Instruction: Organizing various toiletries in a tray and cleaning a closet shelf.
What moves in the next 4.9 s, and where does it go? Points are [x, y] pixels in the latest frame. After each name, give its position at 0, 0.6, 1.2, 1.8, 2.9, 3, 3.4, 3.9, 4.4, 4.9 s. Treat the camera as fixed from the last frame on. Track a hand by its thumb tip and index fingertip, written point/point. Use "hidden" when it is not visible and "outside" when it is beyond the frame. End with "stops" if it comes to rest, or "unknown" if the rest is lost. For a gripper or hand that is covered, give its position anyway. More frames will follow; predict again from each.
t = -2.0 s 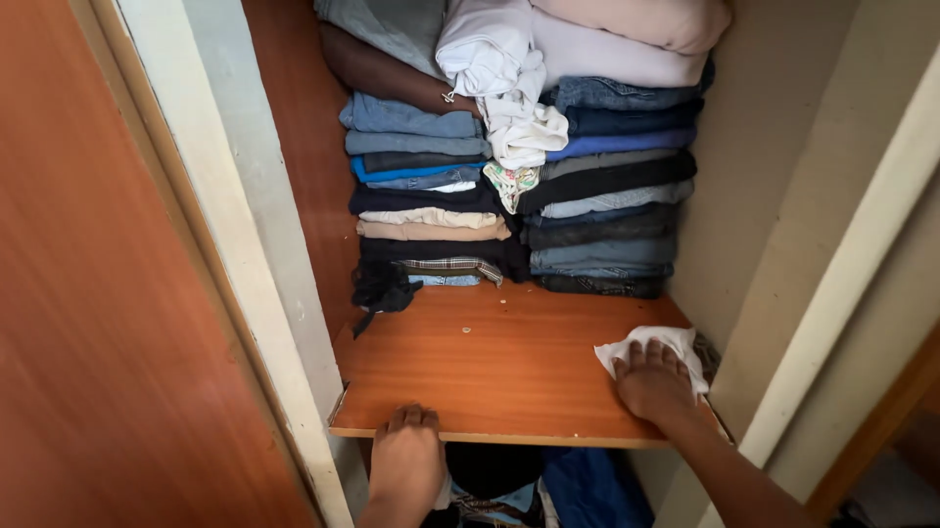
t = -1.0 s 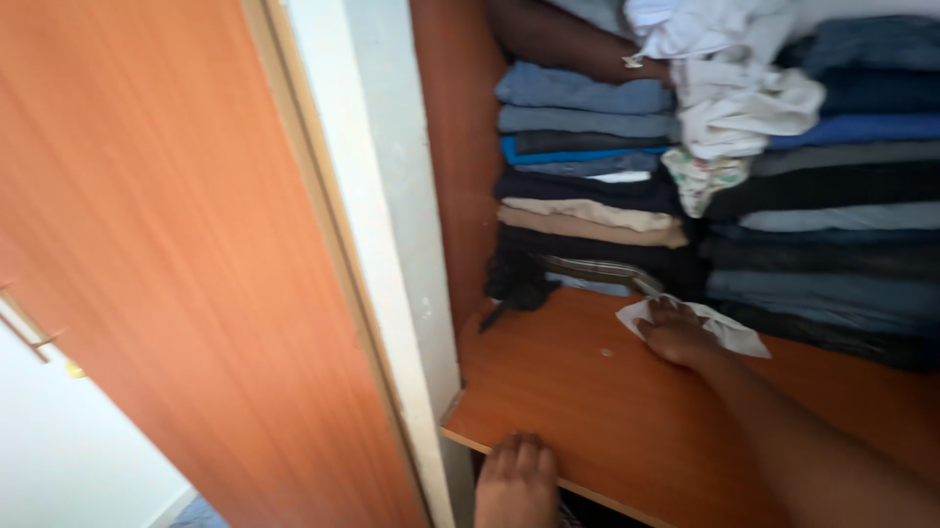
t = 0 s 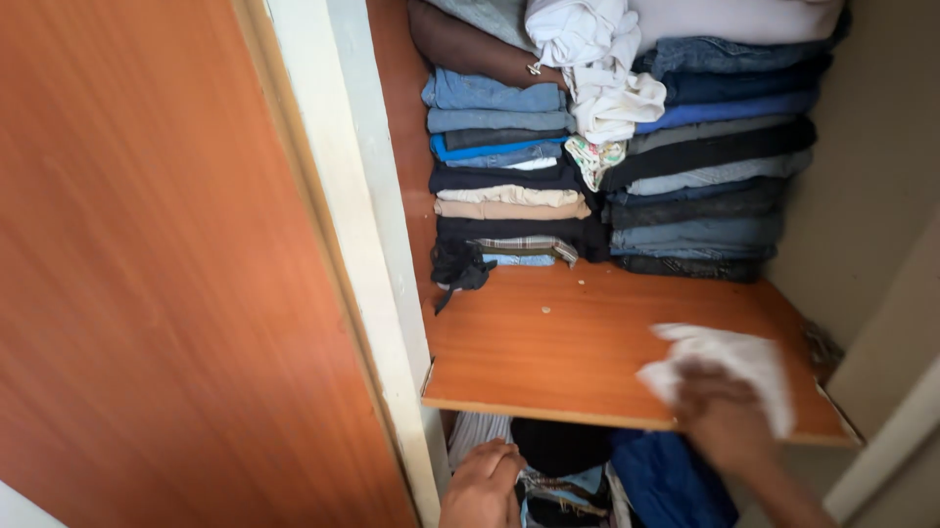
white wet wipe: [720, 373] outside outside outside outside outside outside outside stops
left hand: [504, 477]/[517, 462] [506, 447]/[516, 424] [315, 480]/[344, 482] outside outside outside outside outside outside outside
right hand: [678, 412]/[681, 396] [582, 484]/[560, 475] [339, 424]/[327, 420] outside outside outside outside outside outside outside

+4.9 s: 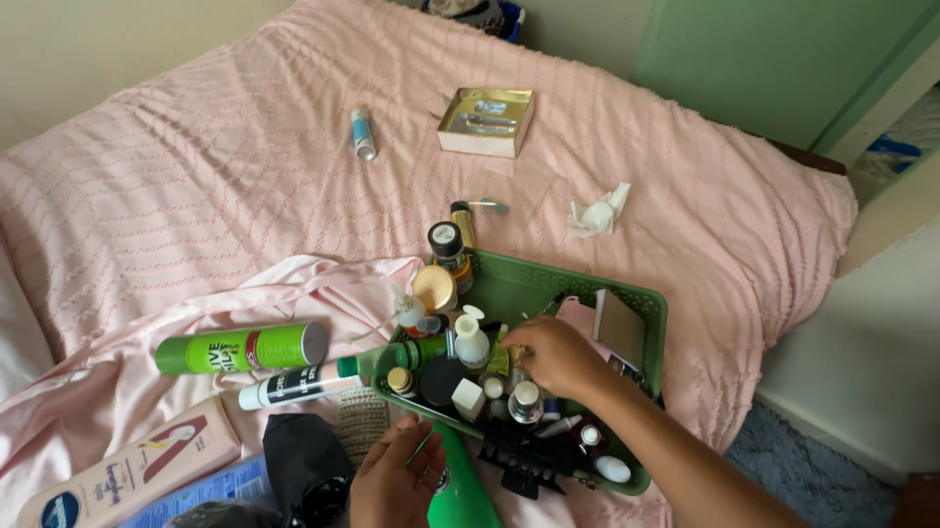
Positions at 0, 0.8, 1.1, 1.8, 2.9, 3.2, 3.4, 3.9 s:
small lime-green tube: [499, 355] [501, 317] [496, 327] [498, 324] [552, 309] [579, 308] [606, 206] [628, 216]
bunch of grey notepad, pink case, headband and makeup palette: [605, 327] [605, 327] [605, 327] [605, 327] [605, 327] [605, 327] [605, 327] [584, 363]
left hand: [406, 427]/[412, 423] [490, 365]/[482, 344] [493, 374]/[500, 374] [488, 373]/[492, 380] [496, 381]/[497, 364] [481, 388]/[482, 376] [472, 373]/[471, 362] [457, 384]/[458, 374]
right hand: [522, 361]/[508, 341] [524, 313]/[511, 310] [517, 322]/[508, 321] [495, 345]/[497, 327] [568, 306]/[556, 313] [604, 287]/[589, 290] [634, 232]/[620, 235] [604, 359]/[610, 320]

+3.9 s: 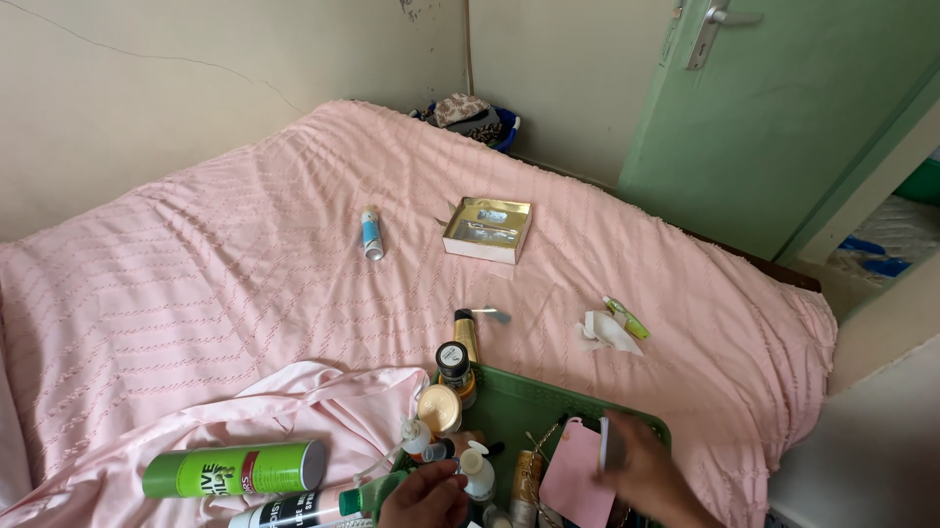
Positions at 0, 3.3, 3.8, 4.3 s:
bunch of grey notepad, pink case, headband and makeup palette: [587, 466] [572, 444] [582, 444] [576, 437]
right hand: [607, 459]/[611, 415] [572, 434]/[577, 419] [592, 456]/[627, 419] [573, 448]/[618, 412]

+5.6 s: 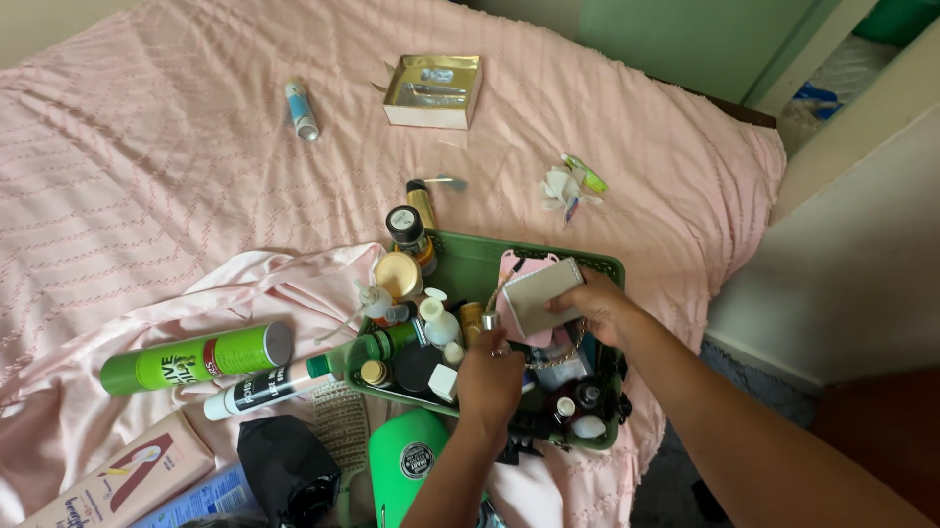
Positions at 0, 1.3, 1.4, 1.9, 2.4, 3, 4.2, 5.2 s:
bunch of grey notepad, pink case, headband and makeup palette: [540, 298] [570, 287] [571, 282] [603, 232] [608, 213] [604, 193] stops
blue and orange notebook: hidden hidden hidden [550, 341] [550, 341] [550, 341] [561, 338] [593, 236]
dark bottle with silver cap: [491, 329] [508, 346] [500, 348] [478, 346] [490, 369] [483, 375] [502, 377] hidden
left hand: [512, 356]/[502, 330] [519, 358]/[498, 336] [518, 363]/[495, 339] [499, 349]/[487, 334] [509, 371]/[495, 344] [499, 373]/[494, 350] [513, 377]/[514, 347] [538, 300]/[536, 278]
right hand: [548, 307]/[546, 276] [574, 300]/[572, 264] [577, 294]/[574, 259] [611, 245]/[610, 224] [618, 216]/[621, 206] [625, 194]/[622, 187] [566, 318]/[564, 304] [592, 236]/[595, 226]

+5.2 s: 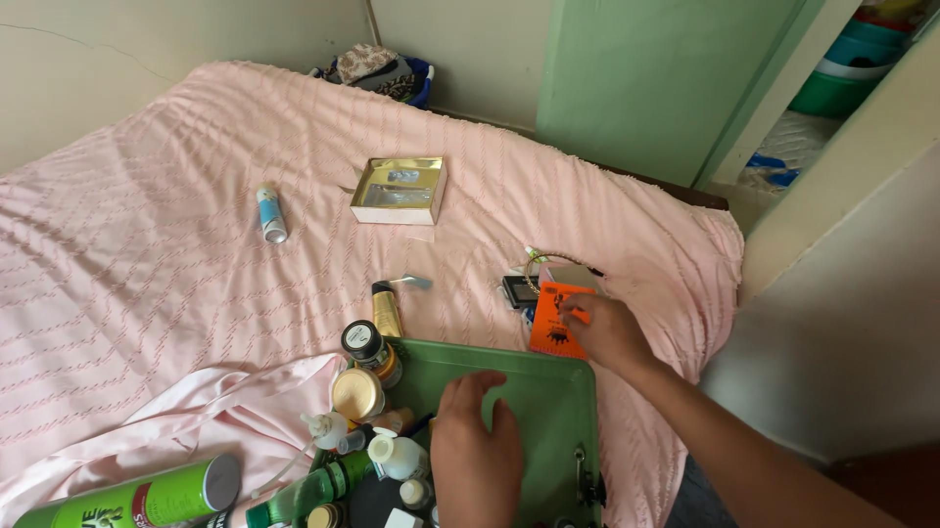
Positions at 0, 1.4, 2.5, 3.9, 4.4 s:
white wet wipe: hidden [496, 254] [490, 431] [478, 386] [530, 435]
small white dropper bottle: hidden hidden hidden [494, 423] [501, 395]
left hand: [498, 406]/[495, 379] [448, 364]/[441, 348] outside/[491, 525] [509, 448]/[477, 415] [505, 410]/[490, 393]
right hand: [562, 316]/[565, 304] [515, 284]/[515, 276] [538, 469]/[505, 450] [498, 421]/[489, 402] [550, 456]/[541, 448]

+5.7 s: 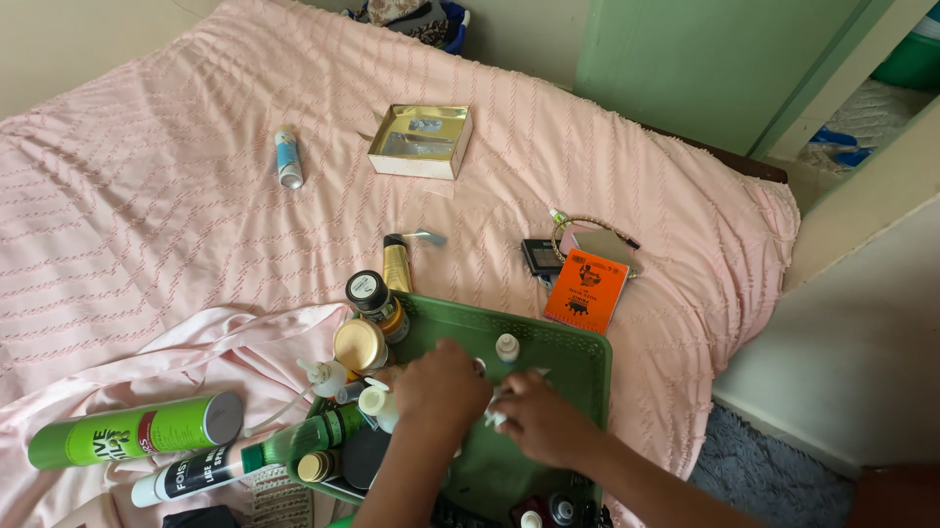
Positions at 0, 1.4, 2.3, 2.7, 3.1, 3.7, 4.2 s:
white wet wipe: [501, 406] hidden [582, 404] [584, 423] [552, 429] [541, 429] [575, 414]
dark bottle with silver cap: [476, 370] [512, 387] stops
slim gold bottle: hidden hidden [451, 417] [456, 436] stops
left hand: [482, 382]/[457, 374] [481, 358]/[459, 351] [473, 418]/[477, 416] [528, 410]/[540, 399] [541, 422]/[532, 409] [534, 431]/[530, 416] outside/[557, 462]
right hand: [501, 431]/[491, 409] [506, 477]/[497, 470] [579, 399]/[567, 378] [585, 401]/[566, 383] [562, 417]/[540, 395] [552, 433]/[541, 407] [588, 416]/[588, 393]

